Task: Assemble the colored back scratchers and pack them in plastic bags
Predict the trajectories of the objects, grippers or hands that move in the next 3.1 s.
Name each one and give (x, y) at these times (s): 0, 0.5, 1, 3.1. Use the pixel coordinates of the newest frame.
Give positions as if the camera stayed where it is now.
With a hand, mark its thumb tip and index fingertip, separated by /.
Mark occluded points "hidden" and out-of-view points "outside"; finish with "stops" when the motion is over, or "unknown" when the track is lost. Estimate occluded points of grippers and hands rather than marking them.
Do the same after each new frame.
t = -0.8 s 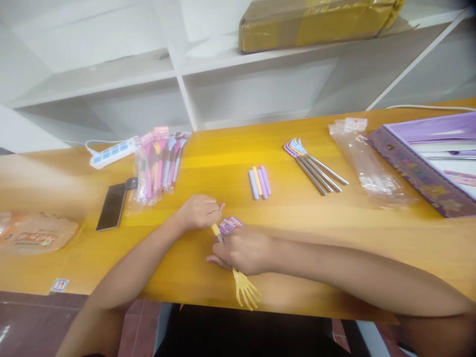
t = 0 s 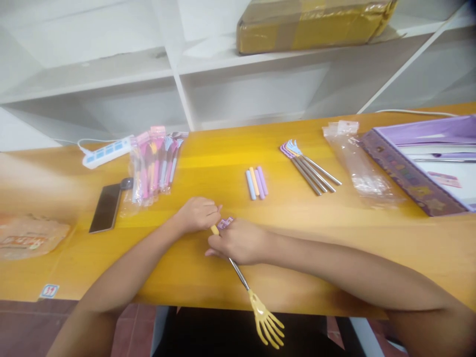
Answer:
yellow claw back scratcher with metal shaft: (246, 285) (253, 293) (260, 318) hidden
yellow handle grip: (214, 229) (194, 208) (193, 203) (208, 178)
left hand: (221, 207)/(209, 220) (202, 191)/(195, 205) (197, 189)/(189, 203) (206, 190)/(211, 176)
right hand: (205, 254)/(222, 245) (209, 268)/(224, 253) (210, 302)/(219, 256) unknown

